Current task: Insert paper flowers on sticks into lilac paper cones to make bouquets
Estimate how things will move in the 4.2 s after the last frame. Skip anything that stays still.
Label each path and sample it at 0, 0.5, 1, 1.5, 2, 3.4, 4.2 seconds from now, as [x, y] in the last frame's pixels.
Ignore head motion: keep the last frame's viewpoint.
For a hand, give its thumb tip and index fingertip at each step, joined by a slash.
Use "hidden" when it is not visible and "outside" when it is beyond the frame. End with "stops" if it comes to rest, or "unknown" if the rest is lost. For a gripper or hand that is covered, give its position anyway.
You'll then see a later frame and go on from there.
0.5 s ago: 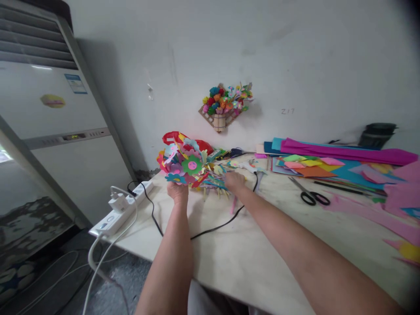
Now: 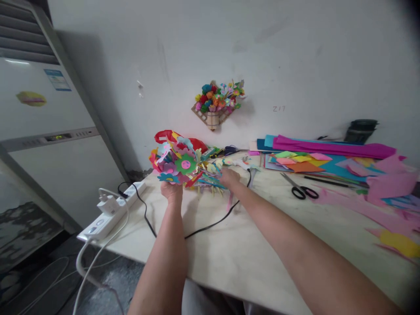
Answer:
paper flower bouquet in lilac cone: [176, 164] [178, 164] [182, 164] [189, 165] [191, 164] [191, 160] [191, 159]
pale yellow paper flower on blue stick: hidden [221, 156] [228, 146] [238, 133] [259, 133] [243, 125] [227, 132]
left hand: [178, 177]/[177, 179] [180, 178]/[178, 180] [183, 178]/[178, 178] [184, 178]/[178, 175] [187, 175]/[178, 172] [192, 172]/[179, 169] [193, 171]/[181, 168]

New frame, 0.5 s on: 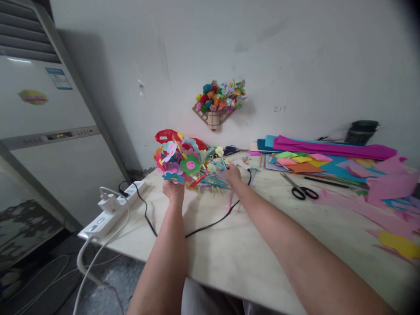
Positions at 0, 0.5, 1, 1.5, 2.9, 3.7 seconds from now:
paper flower bouquet in lilac cone: [178, 164] [182, 163] [189, 164] [191, 164] [192, 160] [191, 158]
pale yellow paper flower on blue stick: [221, 156] [228, 146] [239, 132] [259, 133] [243, 125] [228, 132]
left hand: [180, 177]/[178, 179] [183, 177]/[179, 177] [184, 177]/[178, 174] [188, 175]/[179, 171] [192, 171]/[180, 168] [194, 171]/[181, 168]
right hand: [223, 170]/[222, 170] [232, 159]/[224, 163] [233, 146]/[232, 150] [244, 135]/[243, 144] [221, 142]/[225, 155] [209, 148]/[216, 162]

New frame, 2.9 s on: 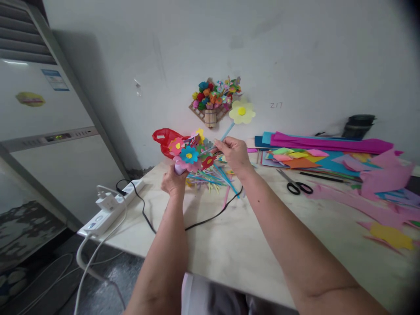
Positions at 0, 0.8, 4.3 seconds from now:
pale yellow paper flower on blue stick: [234, 122] [220, 129] [218, 168]
right hand: [213, 139]/[218, 151] [202, 145]/[210, 159] [192, 162]/[193, 161]

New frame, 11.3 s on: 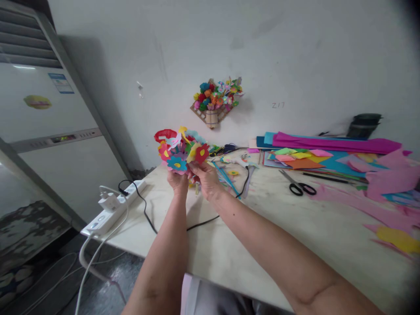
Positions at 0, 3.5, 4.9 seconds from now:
pale yellow paper flower on blue stick: [192, 155] hidden [137, 156]
left hand: [187, 166]/[181, 168] [190, 168]/[181, 166] [183, 162]/[184, 160]

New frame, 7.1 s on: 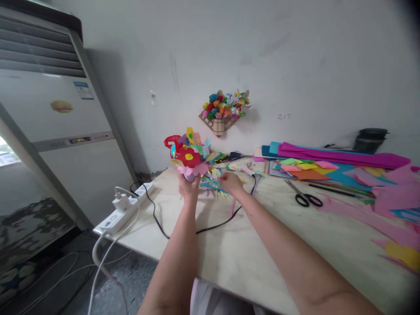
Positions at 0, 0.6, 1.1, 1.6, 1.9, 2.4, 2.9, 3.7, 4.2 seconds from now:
pale yellow paper flower on blue stick: [178, 163] [184, 160] [190, 158] [167, 156] [200, 151] [206, 150] [214, 154] [211, 148] [212, 148]
left hand: [199, 173]/[186, 170] [198, 174]/[184, 171] [197, 170]/[182, 171] [198, 170]/[187, 170] [205, 173]/[197, 167] [202, 171]/[189, 165] [203, 171]/[192, 166] [198, 171]/[188, 167] [198, 171]/[188, 167]
right hand: [222, 181]/[219, 181] [215, 182]/[212, 180] [205, 195]/[200, 189] [200, 196]/[199, 195] [202, 195]/[201, 197] [220, 186]/[215, 184] [230, 184]/[226, 182] [225, 187]/[222, 188] [222, 187]/[220, 188]

